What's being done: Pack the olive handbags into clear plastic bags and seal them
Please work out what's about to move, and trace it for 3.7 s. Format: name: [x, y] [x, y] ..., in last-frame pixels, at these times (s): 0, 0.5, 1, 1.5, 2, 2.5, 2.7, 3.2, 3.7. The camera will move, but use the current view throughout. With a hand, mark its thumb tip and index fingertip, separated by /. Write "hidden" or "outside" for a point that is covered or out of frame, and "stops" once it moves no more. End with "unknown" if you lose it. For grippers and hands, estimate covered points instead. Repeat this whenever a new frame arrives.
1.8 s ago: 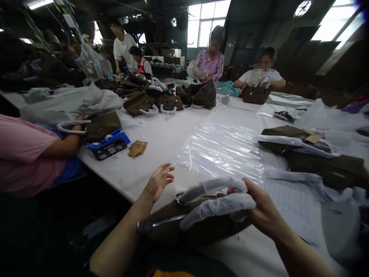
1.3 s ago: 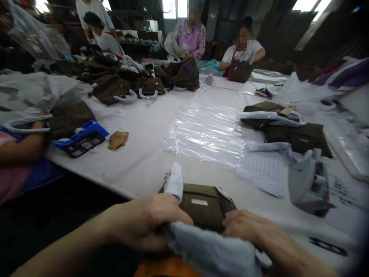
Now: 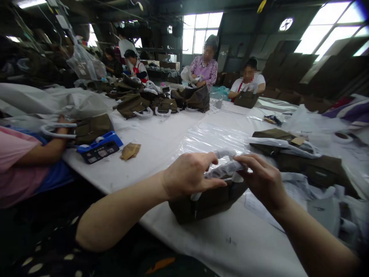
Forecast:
olive handbag with white-wrapped handles: [208, 199] [221, 202] [228, 216] [225, 221] [222, 219] [237, 203] [228, 191] [217, 188] [222, 199]
left hand: [225, 180]/[217, 165] [223, 176]/[219, 170] [236, 178]/[236, 167] [240, 205]/[243, 186] unknown
right hand: [239, 166]/[236, 160] [237, 169]/[234, 164] [254, 177]/[241, 192] [260, 200]/[253, 197] [262, 183]/[252, 181] unknown

